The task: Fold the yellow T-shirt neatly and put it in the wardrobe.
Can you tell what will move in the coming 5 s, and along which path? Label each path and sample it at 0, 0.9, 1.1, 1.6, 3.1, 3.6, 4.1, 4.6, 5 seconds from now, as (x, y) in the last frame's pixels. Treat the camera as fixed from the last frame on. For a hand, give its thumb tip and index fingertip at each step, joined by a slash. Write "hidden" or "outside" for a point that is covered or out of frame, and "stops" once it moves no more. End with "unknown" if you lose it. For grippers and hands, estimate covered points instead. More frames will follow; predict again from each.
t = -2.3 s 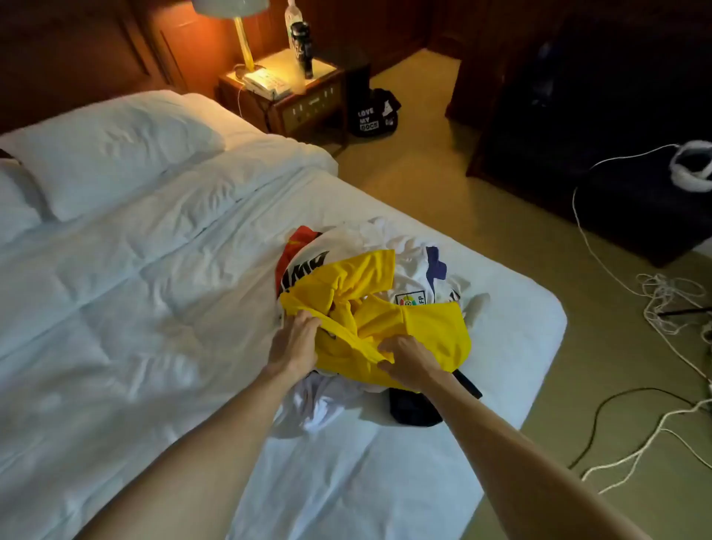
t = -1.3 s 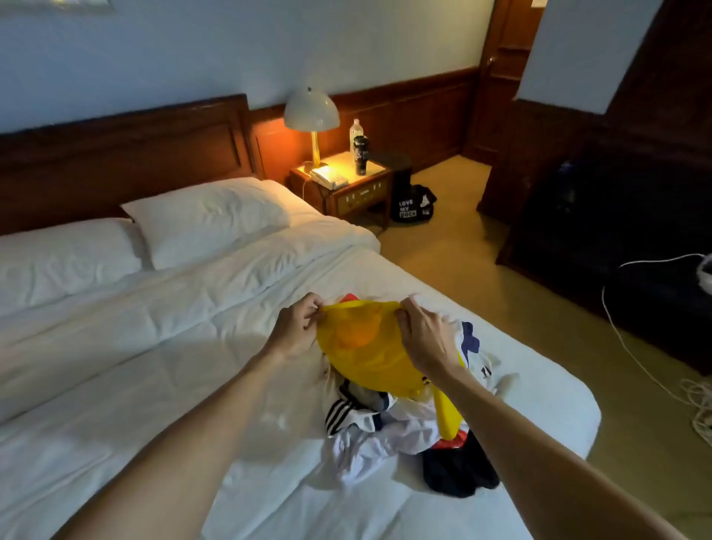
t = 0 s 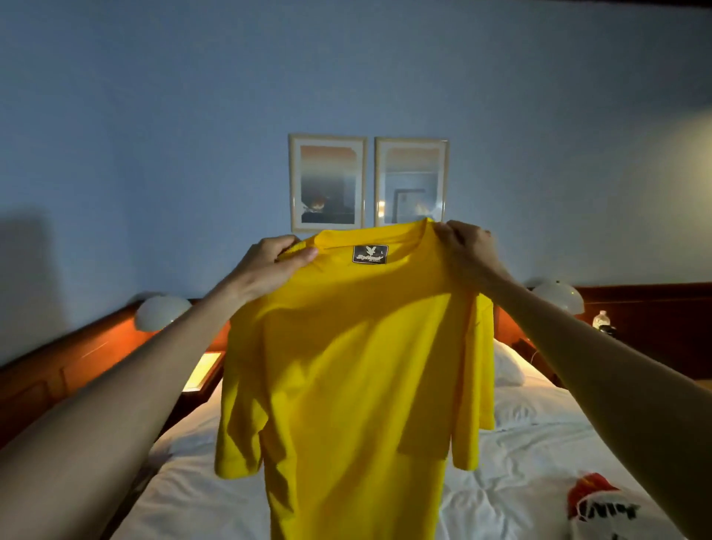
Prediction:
yellow T-shirt: (362, 395) (358, 390) (331, 391) (332, 403) (288, 537) outside outside outside outside
left hand: (314, 249)/(306, 266) (281, 252)/(279, 267) (267, 253)/(258, 263) (251, 270)/(252, 274) (334, 521)/(340, 537) outside outside outside outside
right hand: (438, 223)/(440, 243) (422, 222)/(414, 230) (414, 232)/(411, 239) (413, 254)/(411, 261) (375, 423)/(365, 422) outside outside outside outside

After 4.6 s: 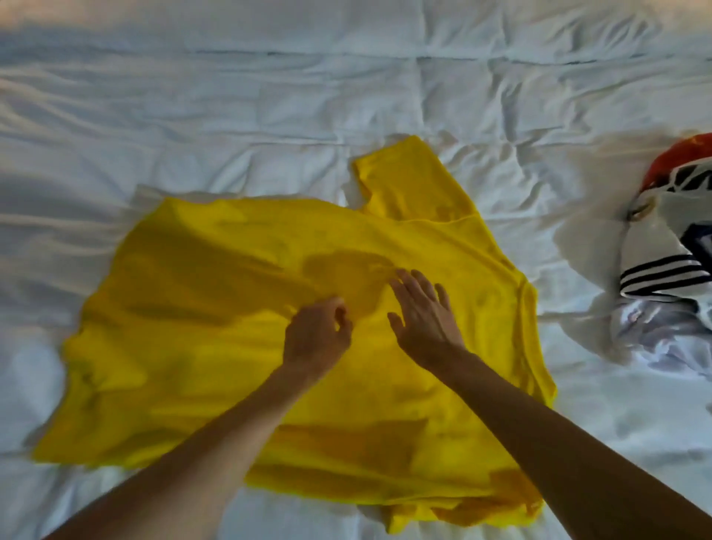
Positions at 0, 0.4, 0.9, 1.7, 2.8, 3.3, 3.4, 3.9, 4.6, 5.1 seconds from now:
yellow T-shirt: (311, 351) (300, 330) (293, 317) (294, 306) (277, 328) (270, 352) (263, 356) (296, 351) (288, 332) (277, 320)
left hand: (345, 315)/(347, 313) (187, 221)/(197, 194) (169, 214)/(163, 217) (130, 211)/(122, 223) (37, 402)/(38, 427) (40, 443)/(37, 468) (45, 430)/(32, 459) (135, 233)/(125, 253) (289, 237)/(278, 217) (374, 263)/(364, 231)
right hand: (391, 317)/(392, 284) (298, 219)/(297, 202) (253, 209)/(256, 208) (216, 213)/(218, 179) (152, 485)/(148, 433) (125, 520)/(126, 515) (123, 501)/(124, 476) (231, 320)/(255, 279) (356, 227)/(361, 208) (423, 178)/(434, 181)

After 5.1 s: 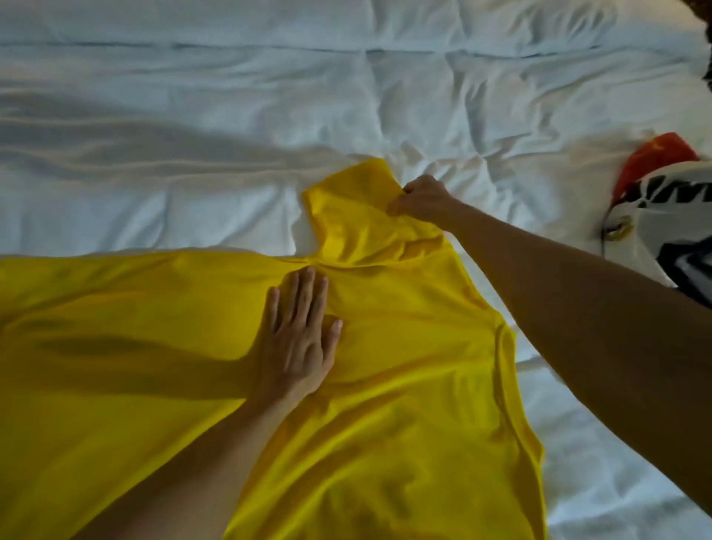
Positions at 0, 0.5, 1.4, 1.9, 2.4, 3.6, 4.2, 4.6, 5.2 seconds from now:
yellow T-shirt: (222, 412) (235, 393) (223, 440) (211, 452) (212, 468) (221, 493) (231, 499) (248, 494) (265, 460)
left hand: (337, 320)/(321, 279) (345, 319)/(331, 277) (360, 364)/(346, 321) (421, 500)/(411, 449) (422, 535)/(410, 481) outside/(409, 484) outside/(406, 486) (418, 497)/(397, 444) outside/(275, 524)
right hand: (385, 205)/(397, 206) (373, 258)/(389, 223) (490, 378)/(516, 365) (550, 479)/(542, 491) outside outside outside outside/(537, 516) outside

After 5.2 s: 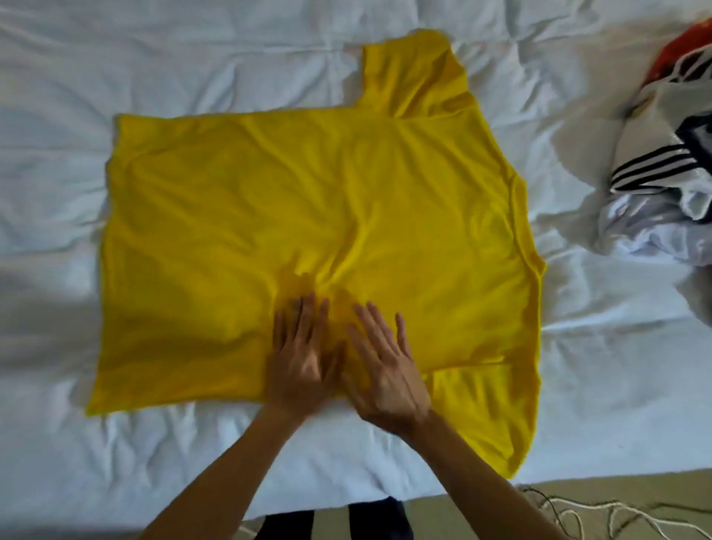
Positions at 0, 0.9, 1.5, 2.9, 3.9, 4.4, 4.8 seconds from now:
yellow T-shirt: (317, 251) (302, 252) (300, 255) (287, 234) (315, 229) (296, 237) (303, 233)
left hand: (341, 340)/(322, 304) (161, 401)/(170, 351) (194, 421)/(189, 358) (372, 286)/(361, 296) (186, 401)/(188, 366) (116, 344)/(126, 336) (117, 295)/(106, 295)
right hand: (344, 370)/(345, 322) (319, 391)/(285, 336) (272, 414)/(267, 358) (475, 275)/(490, 248) (288, 320)/(282, 308) (284, 292)/(286, 292) (283, 290)/(289, 272)

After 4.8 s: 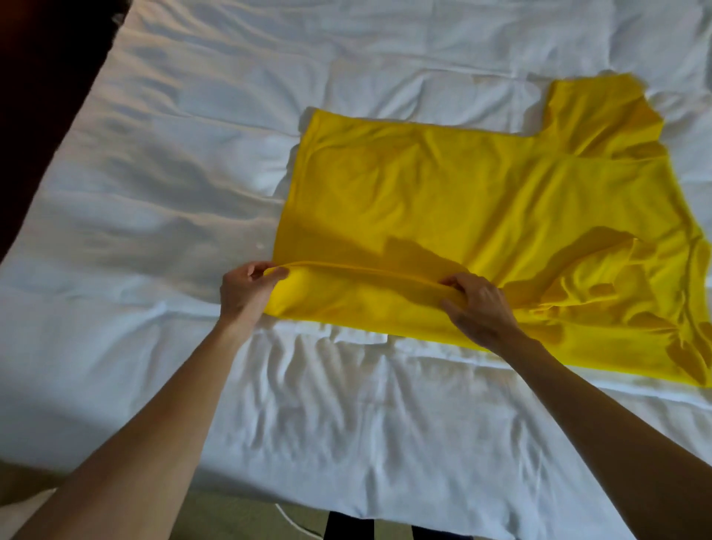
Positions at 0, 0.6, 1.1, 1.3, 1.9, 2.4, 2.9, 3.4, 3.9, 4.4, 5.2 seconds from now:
yellow T-shirt: (478, 251) (471, 246) (455, 242) (457, 239) (456, 240) (468, 240) (461, 240) (447, 242) (472, 240) (462, 238) (467, 241)
left hand: (288, 270)/(278, 268) (372, 288)/(364, 257) (508, 340)/(511, 304) (508, 339)/(507, 303) (554, 364)/(551, 331) (517, 311)/(512, 281) (499, 274)/(499, 268) (556, 228)/(532, 234) (575, 242)/(582, 235) (544, 308)/(560, 306) (482, 302)/(464, 267)
right hand: (443, 302)/(440, 285) (497, 289)/(487, 268) (589, 277)/(581, 262) (593, 258)/(586, 232) (680, 346)/(682, 345) (613, 291)/(594, 247) (592, 263)/(596, 222) (622, 232)/(649, 212) (682, 250)/(696, 239) (665, 345)/(651, 328) (528, 321)/(540, 282)

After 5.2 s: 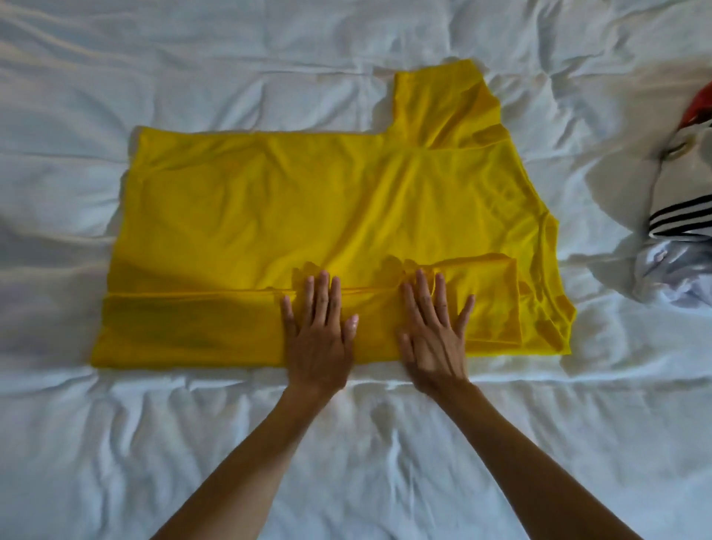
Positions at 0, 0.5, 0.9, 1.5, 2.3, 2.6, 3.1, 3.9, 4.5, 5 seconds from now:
yellow T-shirt: (334, 251) (348, 252) (328, 245) (334, 251) (326, 276) (327, 271) (323, 276) (358, 280) (343, 273) (325, 278)
left hand: (351, 314)/(331, 280) (178, 325)/(160, 299) (316, 180)/(314, 164) (330, 161)/(331, 147) (344, 232)/(349, 218) (350, 234)/(352, 230) (363, 244)/(377, 229) (198, 181)/(201, 184) (124, 226)/(142, 202) (303, 292)/(312, 235)
right hand: (398, 327)/(407, 283) (323, 343)/(326, 303) (392, 171)/(387, 151) (429, 92)/(420, 58) (457, 291)/(464, 250) (457, 272)/(474, 243) (509, 194)/(533, 200) (296, 250)/(297, 226) (300, 234)/(292, 216) (393, 291)/(388, 238)

